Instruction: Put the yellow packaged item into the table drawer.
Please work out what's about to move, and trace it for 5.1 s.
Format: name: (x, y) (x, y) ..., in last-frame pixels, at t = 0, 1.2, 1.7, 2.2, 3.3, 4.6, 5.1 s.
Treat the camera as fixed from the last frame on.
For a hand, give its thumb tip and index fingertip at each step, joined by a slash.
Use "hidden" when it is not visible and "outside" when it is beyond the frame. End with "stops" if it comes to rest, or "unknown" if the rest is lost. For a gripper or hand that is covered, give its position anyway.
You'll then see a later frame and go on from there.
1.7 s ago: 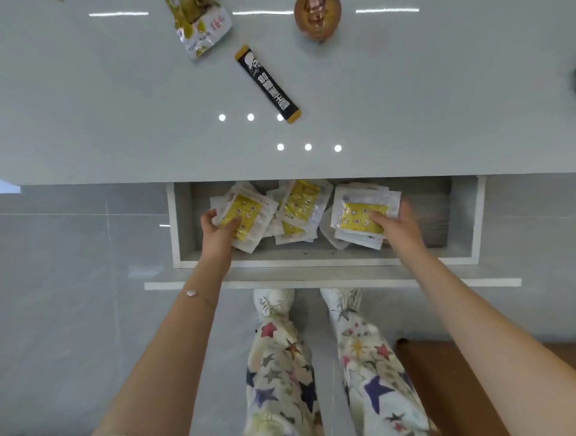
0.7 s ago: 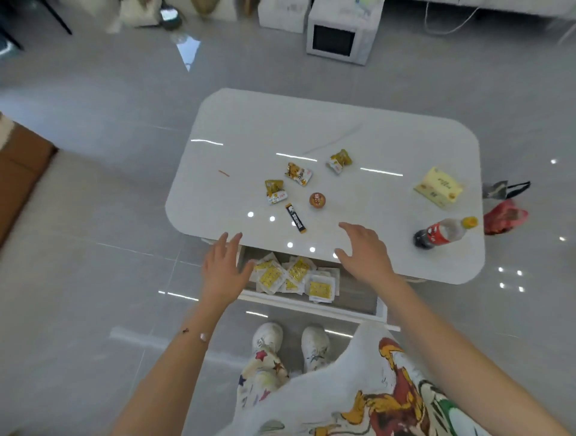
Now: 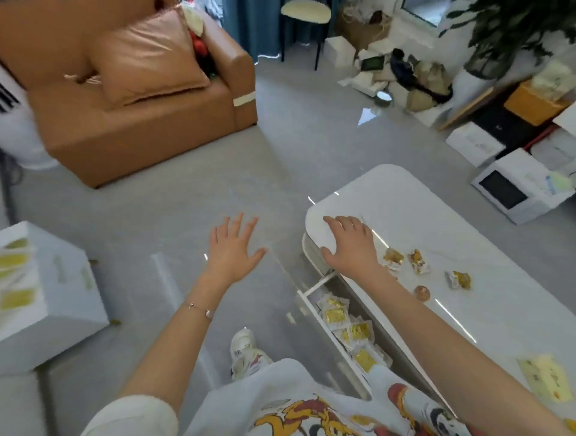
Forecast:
left hand: (266, 245)/(254, 216) (46, 198)/(14, 192) outside outside outside outside outside
right hand: (324, 246)/(327, 218) (99, 161)/(78, 146) (31, 154)/(4, 146) outside outside outside outside

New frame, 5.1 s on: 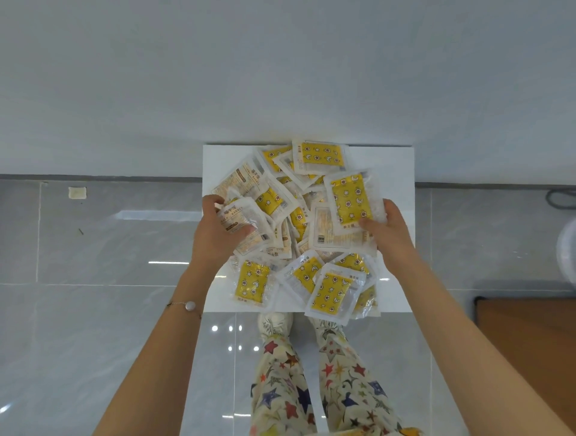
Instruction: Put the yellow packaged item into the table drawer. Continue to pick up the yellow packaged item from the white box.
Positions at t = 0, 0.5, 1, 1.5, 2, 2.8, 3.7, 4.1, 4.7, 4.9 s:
stack of packets with beige printed backs: (246, 225) (216, 232) (73, 414) outside outside outside outside outside outside outside
bunch of yellow and beige packets: (348, 207) (356, 199) (323, 371) hidden hidden hidden outside outside outside outside
left hand: (253, 225)/(227, 204) (196, 242)/(185, 219) outside unknown
right hand: (359, 221)/(366, 203) (377, 207)/(384, 181) (372, 368)/(376, 295) unknown

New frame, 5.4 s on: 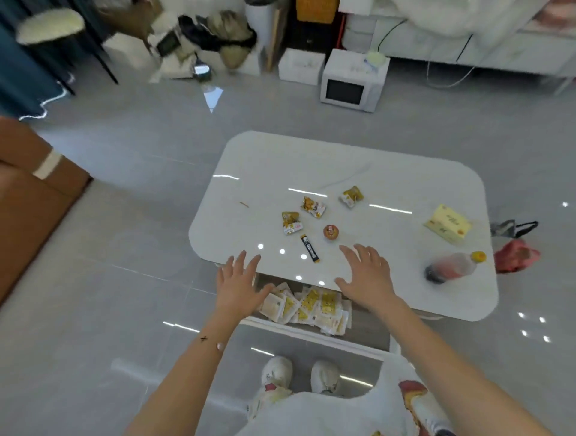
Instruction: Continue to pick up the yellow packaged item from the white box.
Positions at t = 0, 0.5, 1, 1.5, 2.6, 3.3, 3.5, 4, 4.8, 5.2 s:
left hand: (274, 281)/(258, 253) (137, 324)/(120, 285) outside outside outside outside outside outside outside outside
right hand: (336, 275)/(344, 243) (208, 274)/(203, 233) outside outside outside outside outside outside outside outside

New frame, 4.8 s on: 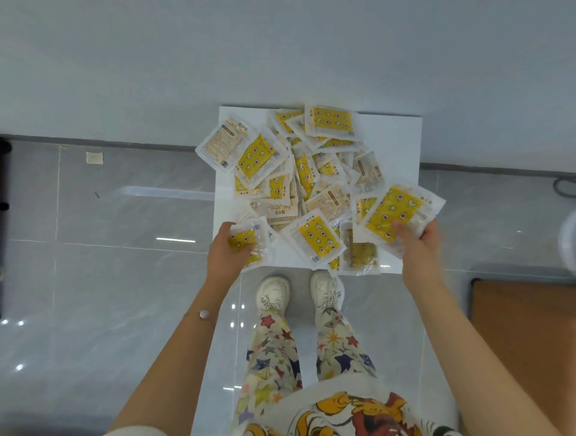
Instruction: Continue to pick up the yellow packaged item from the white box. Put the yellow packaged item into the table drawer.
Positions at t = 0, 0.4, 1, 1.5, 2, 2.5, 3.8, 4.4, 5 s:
bunch of yellow patterned packets: (248, 243) (198, 259) outside outside outside outside outside outside outside
bunch of yellow patterned packets: (397, 213) (374, 195) outside outside outside outside outside outside outside
left hand: (253, 243)/(239, 228) (201, 260)/(183, 236) outside outside outside outside outside outside outside
right hand: (392, 222)/(402, 208) (376, 206)/(397, 182) outside outside outside outside outside outside outside

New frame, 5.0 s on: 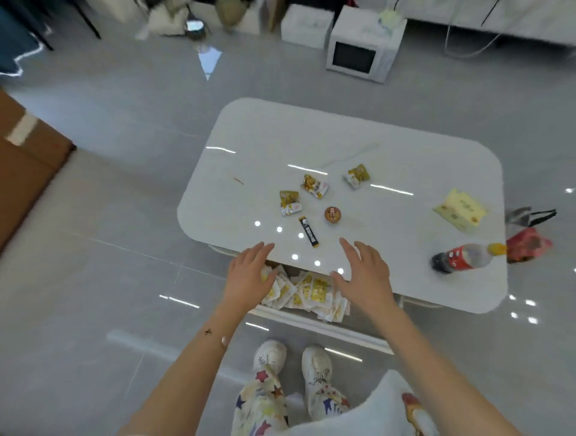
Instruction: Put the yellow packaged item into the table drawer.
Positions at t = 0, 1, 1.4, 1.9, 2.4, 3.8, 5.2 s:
left hand: (276, 269)/(271, 244) outside outside outside outside outside outside
right hand: (332, 268)/(345, 236) outside outside outside outside outside outside

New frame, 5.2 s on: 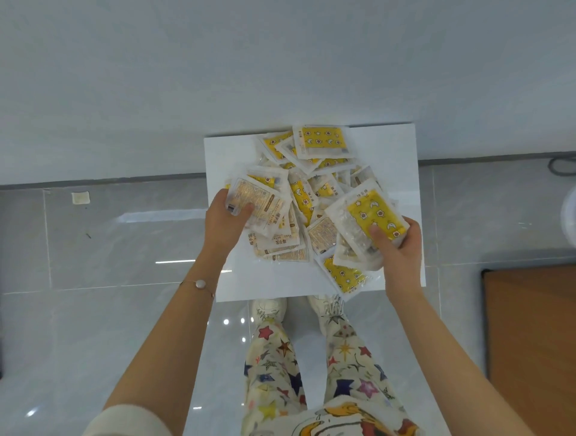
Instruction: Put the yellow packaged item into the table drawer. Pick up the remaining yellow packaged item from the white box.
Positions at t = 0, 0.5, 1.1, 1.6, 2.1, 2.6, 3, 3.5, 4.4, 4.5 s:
stack of packets with beige printed backs: (257, 201) (197, 241) hidden hidden hidden hidden hidden outside outside outside
bunch of yellow patterned packets: (370, 221) (324, 218) hidden hidden hidden hidden outside outside outside outside
left hand: (251, 202)/(240, 195) (196, 247)/(175, 229) unknown
right hand: (370, 227)/(388, 218) (332, 219)/(355, 193) unknown

